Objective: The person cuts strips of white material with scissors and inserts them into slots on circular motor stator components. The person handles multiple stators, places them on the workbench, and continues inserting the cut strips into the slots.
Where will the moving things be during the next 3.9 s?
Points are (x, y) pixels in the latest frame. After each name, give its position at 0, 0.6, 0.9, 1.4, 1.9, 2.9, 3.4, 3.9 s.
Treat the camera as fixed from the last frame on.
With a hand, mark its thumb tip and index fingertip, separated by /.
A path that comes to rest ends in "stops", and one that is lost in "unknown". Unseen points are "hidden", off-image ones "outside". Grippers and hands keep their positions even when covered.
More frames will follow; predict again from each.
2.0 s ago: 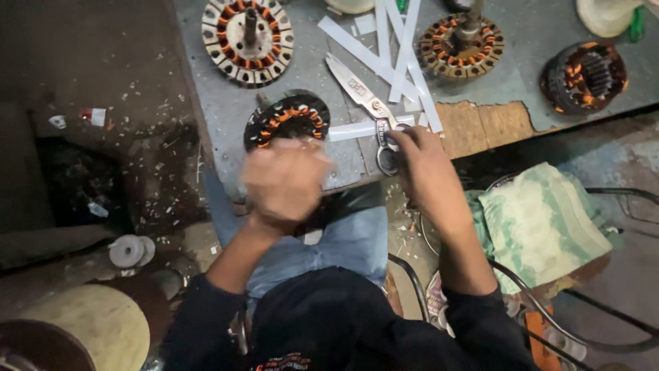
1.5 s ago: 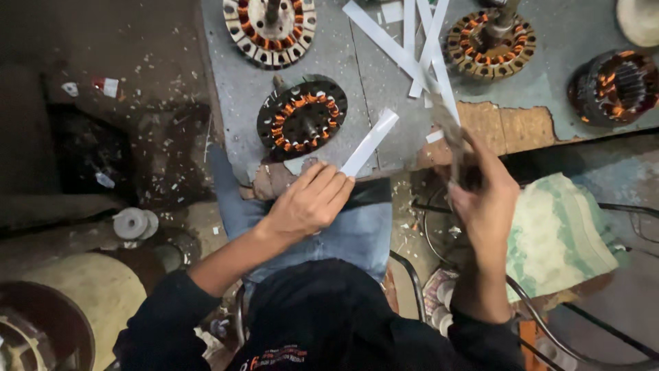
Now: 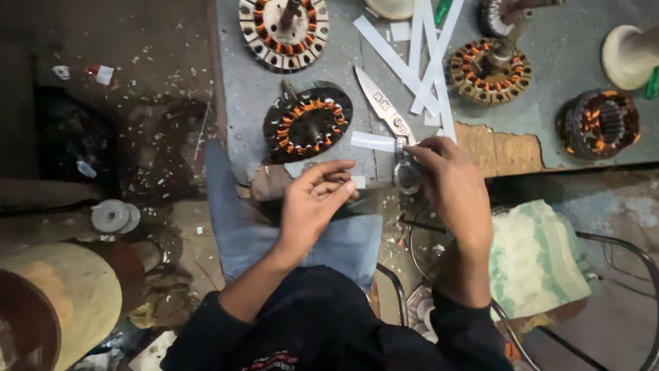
black stator with copper windings and shaft: (308, 123) (327, 135) (338, 159) (342, 165) (341, 165) (337, 175) (341, 194) (338, 161)
small white insulation piece: (357, 182) (396, 169) (361, 168) (361, 170) (361, 166) (357, 170) (351, 197) (349, 157)
left hand: (351, 186)/(351, 165) (332, 137)/(320, 107) (343, 174)/(339, 140) (346, 176)/(347, 145) (346, 172)/(346, 142) (347, 189)/(342, 150) (347, 210)/(344, 183) (340, 171)/(333, 141)
right hand: (410, 169)/(411, 137) (396, 172)/(410, 159) (364, 178)/(367, 174) (364, 176)/(362, 171) (369, 180)/(359, 164) (361, 178)/(387, 149) (354, 192)/(359, 180) (356, 161)/(360, 164)

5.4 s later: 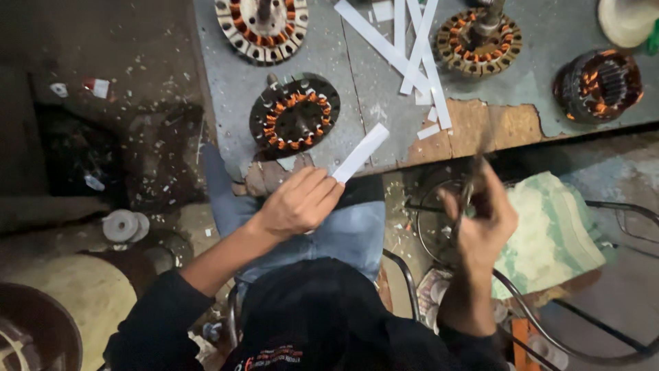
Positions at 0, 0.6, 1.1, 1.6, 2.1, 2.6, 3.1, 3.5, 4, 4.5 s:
black stator with copper windings and shaft: (295, 115) (295, 115) (295, 115) (295, 115) (295, 115) (295, 115) (319, 146) (320, 153) (317, 150) (325, 152)
large metal scissors: (474, 175) (357, 213) (371, 211) (355, 214) (390, 124) (387, 100) stops
white insulation strip: (359, 154) (367, 150) (377, 138) stops
small white insulation piece: hidden hidden (329, 169) (326, 168) (343, 186) (385, 169) (347, 157) (337, 159) (339, 153) (342, 156)
left hand: (333, 196)/(340, 179) (334, 168)/(327, 143) (325, 169)/(328, 151) (325, 171)/(316, 144) (338, 187)/(343, 177) (306, 152)/(247, 129) (324, 164)/(311, 128) (328, 167)/(319, 138) (329, 159)/(321, 134) (326, 172)/(327, 135)
right hand: (440, 196)/(476, 162) (352, 262)/(357, 208) (364, 234)/(362, 236) (340, 254)/(356, 202) (388, 165)/(404, 118) (391, 169)/(393, 164) (352, 167)/(352, 162) (341, 163)/(342, 158) (346, 169)/(336, 154) (354, 174)/(340, 158)

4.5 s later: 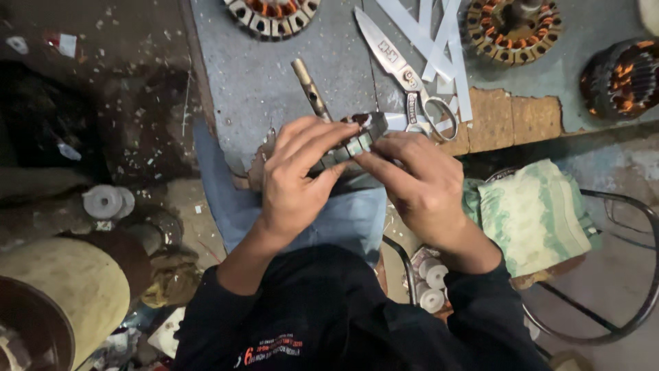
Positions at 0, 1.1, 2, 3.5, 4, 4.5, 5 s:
black stator with copper windings and shaft: (345, 144) (338, 166) (329, 130) (302, 105) stops
large metal scissors: (409, 79) (409, 79) (409, 79) (483, 171) (367, 206) (363, 207) (370, 214)
white insulation strip: (396, 122) (396, 122) hidden (383, 149) (388, 141) (385, 136) (389, 110)
small white insulation piece: (364, 150) (357, 161) (341, 127) hidden hidden hidden hidden
left hand: (343, 165)/(349, 126) (352, 195)/(339, 154) (330, 156)/(315, 115) (357, 195)/(374, 174) (355, 162)/(350, 138) (347, 162)/(342, 139) (343, 168)/(336, 137)
right hand: (376, 171)/(363, 154) (348, 173)/(352, 148) (351, 136)/(350, 135) (449, 184)/(497, 155) (357, 257)/(365, 200) (351, 244)/(363, 198) (360, 250)/(362, 212)

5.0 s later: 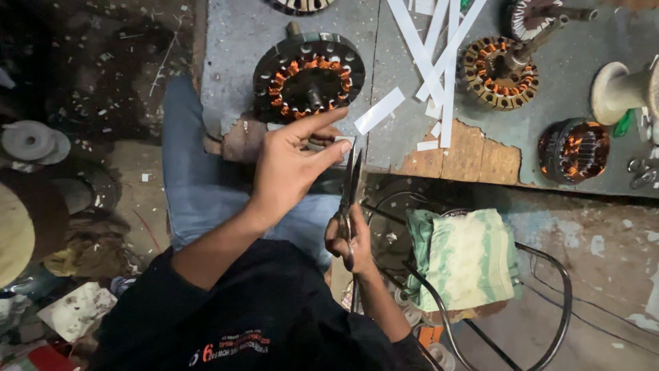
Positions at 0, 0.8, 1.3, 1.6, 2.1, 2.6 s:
black stator with copper windings and shaft: (309, 79) (309, 79) (324, 88) (342, 117) (344, 128) (342, 128)
large metal scissors: (347, 206) (418, 94) (425, 95) stops
small white insulation piece: (344, 144) (358, 158) (393, 151) (377, 142) (368, 141) (367, 140)
left hand: (343, 147)/(342, 115) (348, 161)/(358, 147) (330, 89)/(319, 53) (342, 139)/(345, 96) (348, 147)/(355, 111) (347, 146)/(355, 110)
right hand: (330, 240)/(338, 204) (422, 145)/(430, 103) (396, 154)/(407, 141) (376, 150)/(384, 149) (370, 145)/(378, 139) (368, 151)/(366, 139)

